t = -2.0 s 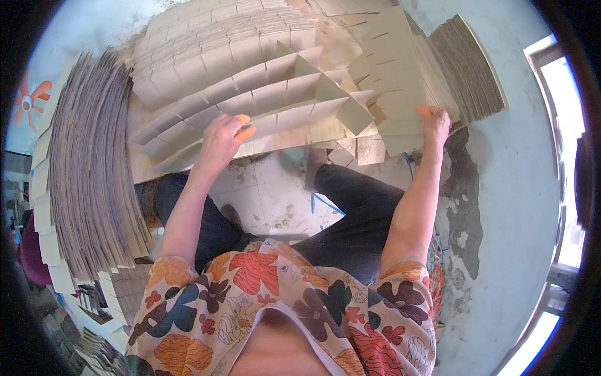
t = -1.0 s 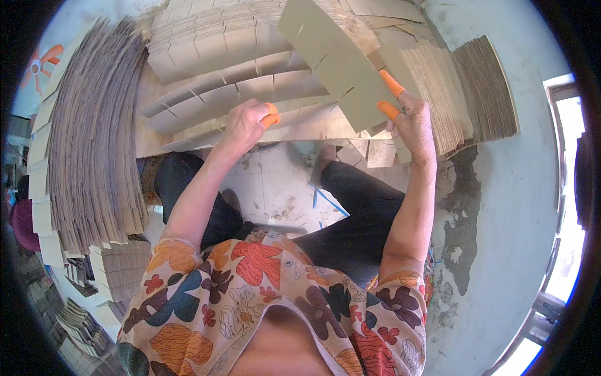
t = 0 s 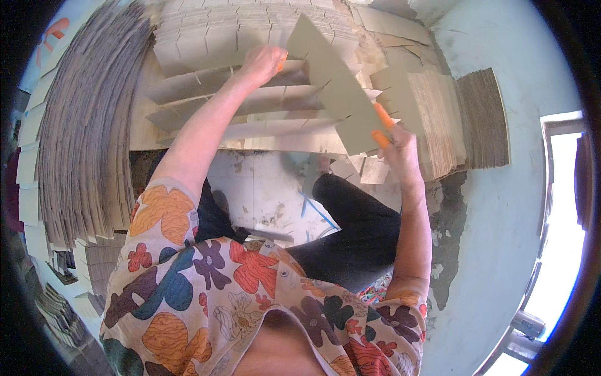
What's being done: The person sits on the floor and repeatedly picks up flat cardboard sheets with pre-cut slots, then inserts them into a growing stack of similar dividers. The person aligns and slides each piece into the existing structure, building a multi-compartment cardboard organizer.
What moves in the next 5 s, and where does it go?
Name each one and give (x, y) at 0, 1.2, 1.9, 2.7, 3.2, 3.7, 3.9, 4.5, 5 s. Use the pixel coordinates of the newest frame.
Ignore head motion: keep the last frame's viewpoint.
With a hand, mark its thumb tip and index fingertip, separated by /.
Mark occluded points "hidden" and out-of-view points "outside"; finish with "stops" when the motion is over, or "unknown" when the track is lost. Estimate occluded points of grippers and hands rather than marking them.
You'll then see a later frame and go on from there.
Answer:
cardboard divider grid: (263, 99) (289, 101) (255, 102) (259, 101) (267, 102) (287, 107) (287, 107) (282, 109) (253, 112)
short slotted cardboard strip: (333, 86) (320, 94) (320, 94) (320, 94) (320, 94) (320, 94) (320, 94) (320, 94) hidden
short slotted cardboard strip: (399, 108) (440, 89) (309, 77) (292, 89) (283, 93) (291, 108) (295, 112) (295, 112) hidden
short slotted cardboard strip: hidden hidden hidden hidden (416, 133) (416, 133) (416, 133) (463, 99) (269, 114)
left hand: (275, 62)/(274, 62) (248, 123)/(243, 109) (273, 131)/(270, 124) (274, 124)/(272, 119) (272, 124)/(270, 120) (276, 132)/(275, 125) (275, 135)/(271, 121) (253, 138)/(246, 122) (248, 138)/(245, 129)
right hand: (374, 136)/(376, 110) (434, 135)/(448, 129) (339, 118)/(346, 78) (321, 119)/(315, 91) (312, 130)/(304, 96) (321, 141)/(321, 129) (397, 126)/(405, 117) (446, 132)/(458, 133) (312, 119)/(320, 73)

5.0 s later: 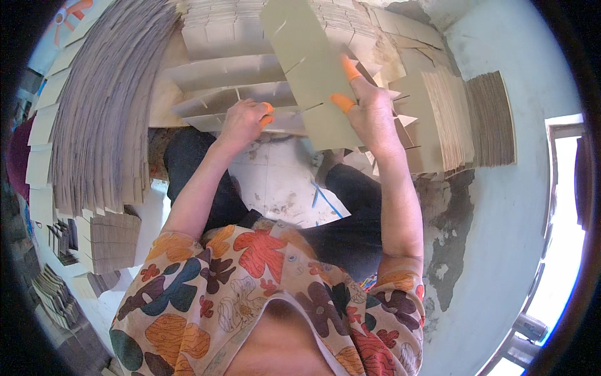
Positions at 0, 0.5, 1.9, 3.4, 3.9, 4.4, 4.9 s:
cardboard divider grid: (277, 95) (272, 96) (289, 90) (301, 89) (264, 85) (287, 89) (286, 84)
short slotted cardboard strip: (312, 73) (284, 81) (276, 77) (282, 88) hidden hidden hidden
short slotted cardboard strip: hidden hidden (419, 121) (449, 100) (294, 56) (251, 65) (244, 74)
left hand: (270, 120)/(268, 111) (272, 119)/(268, 115) (270, 108)/(271, 105) (260, 108)/(254, 97) (237, 111)/(232, 102) (239, 105)/(234, 102) (241, 101)/(238, 97)
right hand: (335, 99)/(345, 59) (315, 98)/(310, 72) (307, 105)/(295, 85) (450, 136)/(459, 136) (325, 84)/(334, 47) (281, 81)/(274, 57) (264, 87)/(262, 79)

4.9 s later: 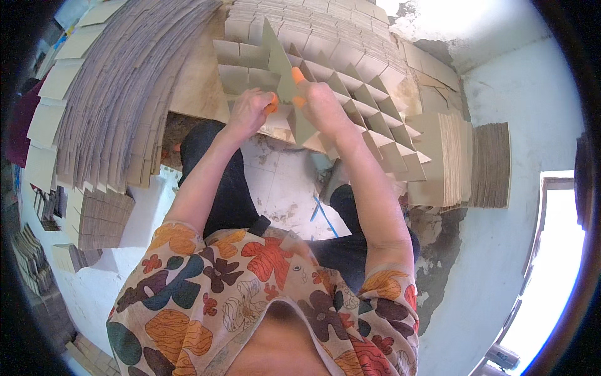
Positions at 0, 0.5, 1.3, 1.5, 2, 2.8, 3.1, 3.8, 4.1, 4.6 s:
cardboard divider grid: (319, 102) (320, 101) (340, 111) (341, 111) (340, 114) (320, 100) (324, 101) (327, 100) (323, 100) (317, 101)
short slotted cardboard strip: (286, 83) (288, 81) (320, 102) (320, 102) (320, 102) hidden hidden hidden hidden hidden
short slotted cardboard strip: hidden hidden (432, 151) (431, 153) (485, 139) (276, 62) (265, 65) (260, 71) (257, 76) (254, 87)
left hand: (272, 108)/(271, 103) (275, 105)/(272, 100) (271, 113)/(269, 95) (270, 111)/(267, 94) (262, 107)/(256, 93) (244, 108)/(242, 103) (247, 108)/(243, 103) (245, 106)/(242, 101) (246, 106)/(243, 100) (247, 105)/(245, 97)
right hand: (302, 100)/(301, 92) (310, 90)/(309, 86) (435, 170)/(447, 168) (431, 182)/(443, 178) (467, 172)/(477, 175) (301, 83)/(303, 52) (291, 84)/(288, 77) (284, 92)/(282, 82) (276, 96)/(275, 89) (269, 118)/(269, 105)

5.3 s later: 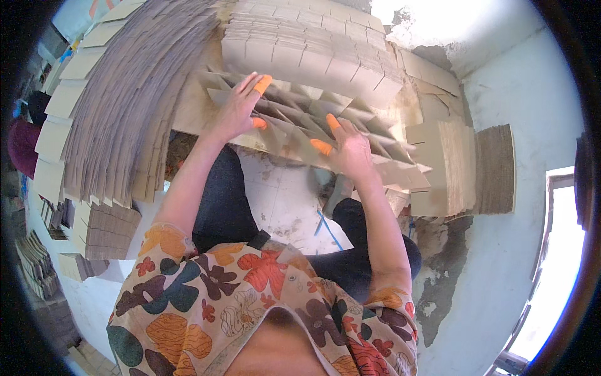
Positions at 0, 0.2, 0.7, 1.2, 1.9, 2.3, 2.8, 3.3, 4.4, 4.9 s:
cardboard divider grid: (305, 122) (310, 123) (306, 126) (223, 63) (69, 85) (96, 38) (103, 24) (86, 50) hidden hidden
short slotted cardboard strip: (427, 169) (427, 169) (427, 169) (427, 169) (427, 169) (427, 169) (440, 167) (437, 97) (422, 95) (415, 95)
long slotted cardboard strip: hidden hidden hidden hidden hidden hidden hidden (326, 68) (324, 88) (346, 108)
left hand: (264, 122)/(268, 79) (269, 109)/(282, 77) (278, 110)/(286, 99) (242, 101)/(249, 89) (95, 67)/(95, 65) (84, 72)/(83, 61) (82, 45)/(79, 37) (299, 45)/(302, 31) (370, 98)/(377, 98) (390, 129)/(393, 127)
right hand: (315, 143)/(333, 117) (315, 157)/(325, 127) (336, 150)/(347, 141) (379, 135)/(388, 117) (446, 181)/(453, 175) (433, 189)/(447, 182) (442, 187)/(451, 186) (435, 127)/(454, 117) (414, 121)/(436, 109) (401, 133)/(419, 114)

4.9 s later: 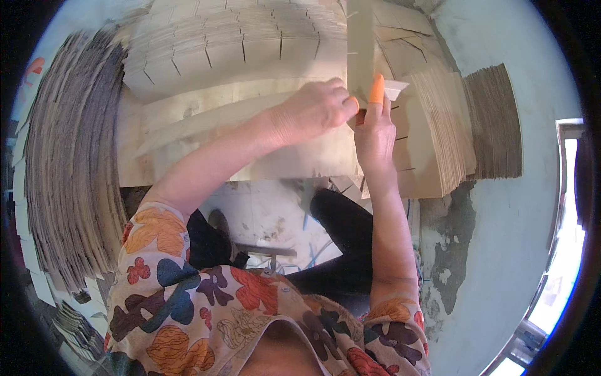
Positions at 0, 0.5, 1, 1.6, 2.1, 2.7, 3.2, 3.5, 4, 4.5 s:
short slotted cardboard strip: (362, 56) (352, 46) (341, 46) (344, 47) (343, 57) (333, 63) (337, 62) (334, 63) (340, 65) (342, 72)
long slotted cardboard strip: (263, 113) (252, 113) (286, 121) (283, 126) (279, 133) (282, 139) (281, 139) (282, 140) (283, 143) (279, 154)
long slotted cardboard strip: hidden hidden (223, 58) (236, 73) (253, 83) (274, 95) (274, 97) (274, 95) (275, 100) (271, 111)
long slotted cardboard strip: hidden hidden hidden hidden hidden (220, 58) (220, 61) (220, 55) (235, 65) (234, 70)
left hand: (337, 114)/(342, 110) (333, 108)/(325, 94) (281, 45)/(287, 37) (287, 54)/(291, 51) (302, 68)/(308, 64) (289, 48)/(285, 28) (287, 43)/(286, 42) (291, 37)/(292, 34) (288, 40)/(289, 41) (293, 41)/(298, 38)
right hand: (359, 110)/(376, 79) (360, 112)/(375, 88) (354, 121)/(366, 82) (356, 118)/(372, 78) (352, 121)/(367, 84) (348, 137)/(357, 98) (346, 135)/(360, 96) (346, 137)/(360, 96) (349, 141)/(357, 108) (358, 149)/(361, 103)

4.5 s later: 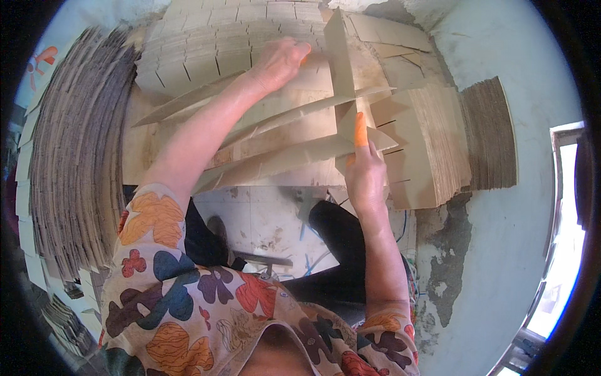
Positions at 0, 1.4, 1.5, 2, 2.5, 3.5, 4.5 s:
short slotted cardboard strip: (343, 85) (345, 93) (345, 105) (352, 137) (338, 143) (338, 143) hidden
long slotted cardboard strip: (282, 160) (283, 164) (284, 168) (280, 178) (273, 164) (252, 163) (251, 161)
long slotted cardboard strip: (277, 120) (274, 124) (270, 129) (268, 136) (267, 134) (243, 133) (245, 136)
long slotted cardboard strip: (244, 80) (246, 83) (243, 88) (234, 107) (248, 115) (225, 121) (215, 125)
short slotted cardboard strip: hidden (410, 153) (410, 153) (410, 153) (410, 153) (387, 129) (331, 126)
left hand: (300, 55)/(305, 53) (300, 60)/(299, 54) (306, 65)/(304, 58) (297, 88)/(294, 80) (248, 148)/(241, 128) (266, 167)/(262, 150) (265, 135)/(259, 124)
right hand: (356, 159)/(360, 116) (357, 162)/(361, 121) (357, 164)/(356, 123) (364, 166)/(353, 143) (414, 158)/(427, 134) (423, 154)/(440, 127) (376, 155)/(385, 125)

